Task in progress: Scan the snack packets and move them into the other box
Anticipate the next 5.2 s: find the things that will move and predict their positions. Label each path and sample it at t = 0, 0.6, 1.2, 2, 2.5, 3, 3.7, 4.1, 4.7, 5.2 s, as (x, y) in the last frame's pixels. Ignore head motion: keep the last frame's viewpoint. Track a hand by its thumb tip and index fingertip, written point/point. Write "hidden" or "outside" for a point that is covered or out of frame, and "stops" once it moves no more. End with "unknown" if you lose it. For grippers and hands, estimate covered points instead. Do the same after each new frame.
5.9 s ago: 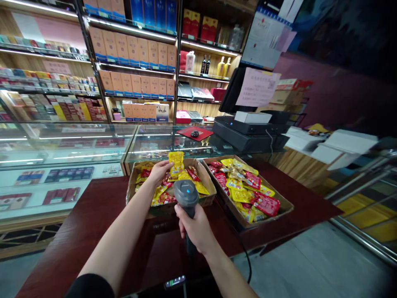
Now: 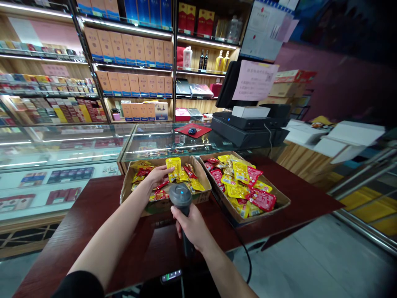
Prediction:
gray barcode scanner: (183, 210) (183, 210) (179, 206) (206, 181) (252, 171) (232, 173) (191, 190) (191, 192) (189, 181) (186, 182)
yellow snack packet: (174, 169) (175, 170) (175, 166) (183, 169) (232, 165) (235, 169) (240, 174) stops
red snack packet: hidden hidden hidden hidden hidden hidden (160, 183) (160, 184) (170, 176) (169, 171)
left hand: (175, 170)/(175, 167) (176, 171)/(176, 168) (175, 167)/(177, 164) (185, 169)/(185, 167) (228, 162)/(226, 158) (190, 163)/(187, 159) (164, 197)/(159, 189) (163, 193)/(163, 185) (160, 181)/(165, 181) (168, 176)/(168, 173)
right hand: (172, 207)/(175, 211) (173, 207)/(176, 212) (168, 201)/(171, 206) (197, 177)/(197, 175) (245, 161)/(246, 161) (224, 166)/(225, 165) (180, 185)/(182, 184) (181, 187)/(183, 185) (186, 174)/(183, 172) (183, 175)/(180, 172)

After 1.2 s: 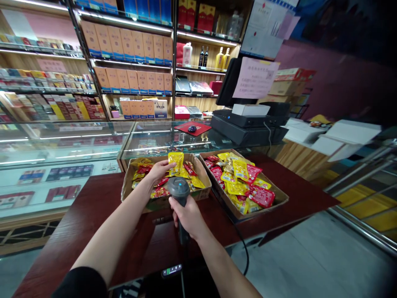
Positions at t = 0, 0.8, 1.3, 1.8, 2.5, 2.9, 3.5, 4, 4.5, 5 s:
gray barcode scanner: (181, 203) (206, 178) (252, 169) (232, 170) (191, 187) (191, 189) (190, 178) (186, 180) (189, 176) (192, 184)
yellow snack packet: (176, 164) (183, 167) (232, 162) (235, 166) (240, 172) stops
red snack packet: hidden hidden hidden hidden (160, 181) (161, 181) (170, 173) (169, 168) (174, 170) (172, 167)
left hand: (176, 165)/(177, 162) (186, 166)/(186, 164) (229, 160)/(226, 156) (190, 160)/(188, 157) (165, 194)/(159, 186) (164, 190)/(163, 183) (160, 178)/(166, 178) (168, 173)/(168, 170) (172, 164)/(172, 163) (172, 170)/(171, 166)
right hand: (169, 198)/(172, 202) (198, 174)/(198, 172) (245, 158)/(246, 159) (224, 163)/(225, 162) (180, 182)/(183, 181) (182, 184)/(183, 182) (187, 171)/(184, 170) (184, 172)/(181, 169) (183, 171)/(180, 169) (182, 180)/(182, 179)

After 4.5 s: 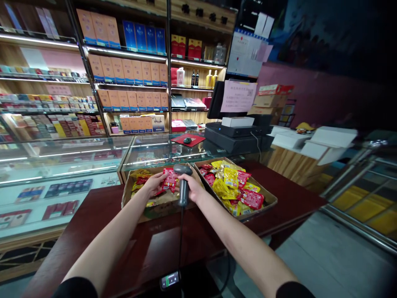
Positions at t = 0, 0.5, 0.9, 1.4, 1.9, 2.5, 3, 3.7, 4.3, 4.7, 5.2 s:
gray barcode scanner: (184, 183) (186, 190) (175, 212) (175, 212) (183, 200) (231, 173) (244, 172) (188, 184) (185, 184) (179, 185) (176, 199)
red snack packet: (170, 179) (168, 176) (168, 177) (168, 177) (167, 177) (210, 169) (218, 170) (231, 171) stops
yellow snack packet: hidden hidden hidden hidden hidden hidden hidden (173, 177) (166, 176) (163, 181) (160, 181)
left hand: (168, 173)/(169, 172) (169, 178)/(167, 175) (168, 178)/(165, 176) (167, 178)/(165, 176) (168, 179)/(166, 176) (211, 168)/(208, 166) (208, 166)/(205, 165) (178, 182)/(175, 182) (165, 172)/(163, 174) (164, 178)/(165, 176) (163, 178)/(162, 177)
right hand: (178, 179)/(176, 177) (177, 186)/(177, 185) (165, 207)/(168, 212) (165, 207)/(169, 215) (175, 197)/(176, 196) (225, 168)/(225, 167) (238, 164)/(238, 164) (180, 179)/(180, 180) (178, 179)/(178, 177) (173, 181)/(172, 180) (165, 197)/(166, 197)

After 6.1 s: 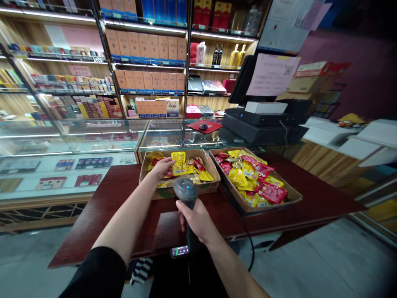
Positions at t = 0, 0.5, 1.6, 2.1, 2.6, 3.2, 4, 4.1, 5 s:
gray barcode scanner: (188, 204) (189, 204) (220, 163) (254, 155) (203, 161) (201, 163) (199, 168) (199, 171) (193, 199)
yellow snack packet: (179, 163) (179, 164) (211, 155) (251, 171) stops
left hand: (178, 161)/(177, 159) (178, 161)/(177, 159) (203, 153)/(203, 152) (218, 148)/(217, 149) (181, 159)/(181, 157) (184, 162)/(183, 164) (182, 158)/(179, 158) (181, 156)/(178, 156) (185, 163)/(185, 161)
right hand: (177, 201)/(181, 210) (177, 200)/(181, 210) (214, 156)/(214, 156) (246, 148)/(250, 150) (192, 156)/(196, 157) (194, 158)/(195, 158) (192, 164)/(190, 161) unknown

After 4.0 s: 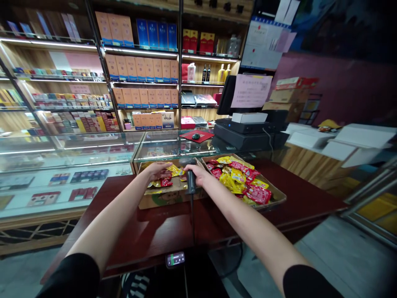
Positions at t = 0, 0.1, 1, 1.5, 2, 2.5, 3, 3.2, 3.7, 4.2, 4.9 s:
gray barcode scanner: (190, 175) (190, 177) (184, 203) (184, 199) (184, 200) (200, 194) (264, 179) (271, 173) (200, 182) (189, 177) (188, 171)
yellow snack packet: (175, 171) (174, 168) (177, 172) (176, 171) (177, 171) (181, 172) (243, 170) (250, 176) (269, 191) stops
red snack packet: hidden hidden hidden hidden hidden hidden (168, 179) (168, 179) (168, 179) (168, 178) (174, 170)
left hand: (175, 165)/(172, 166) (173, 164)/(171, 164) (178, 170)/(178, 169) (178, 169)/(178, 167) (178, 169)/(178, 168) (182, 170)/(183, 167) (249, 169)/(243, 167) (244, 169)/(240, 166) (167, 173)/(168, 172) (172, 184)/(170, 181) (174, 170)/(173, 171)

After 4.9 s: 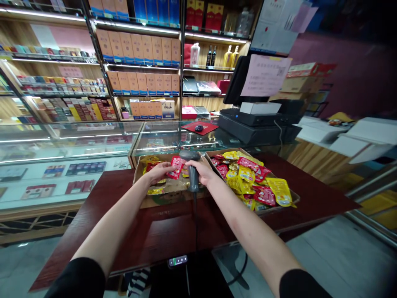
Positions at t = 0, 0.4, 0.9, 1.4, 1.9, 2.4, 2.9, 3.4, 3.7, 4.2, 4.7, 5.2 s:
gray barcode scanner: (192, 169) (193, 171) (191, 195) (187, 208) (187, 208) (192, 201) (224, 169) (246, 164) (217, 167) (189, 178) (193, 176) (203, 171)
red snack packet: (177, 167) (178, 169) (176, 171) (175, 168) (176, 167) (176, 167) (201, 159) (221, 162) stops
red snack packet: hidden hidden hidden hidden hidden hidden hidden hidden (161, 168) (161, 168) (171, 165) (186, 167)
left hand: (177, 167)/(175, 168) (178, 169)/(178, 168) (178, 172)/(176, 171) (178, 168)/(176, 166) (178, 168)/(177, 166) (178, 168)/(177, 165) (206, 156)/(204, 156) (216, 154)/(210, 154) (184, 157)/(181, 156) (155, 170)/(154, 164) (163, 173)/(167, 172) (178, 171)/(180, 165)
right hand: (185, 164)/(185, 161) (185, 167)/(185, 165) (180, 189)/(182, 193) (176, 204)/(179, 212) (175, 205)/(178, 212) (182, 197)/(181, 199) (217, 162)/(220, 160) (239, 156)/(243, 156) (211, 158)/(211, 157) (184, 171)/(183, 170) (190, 172)/(187, 169) (199, 167)/(196, 162)

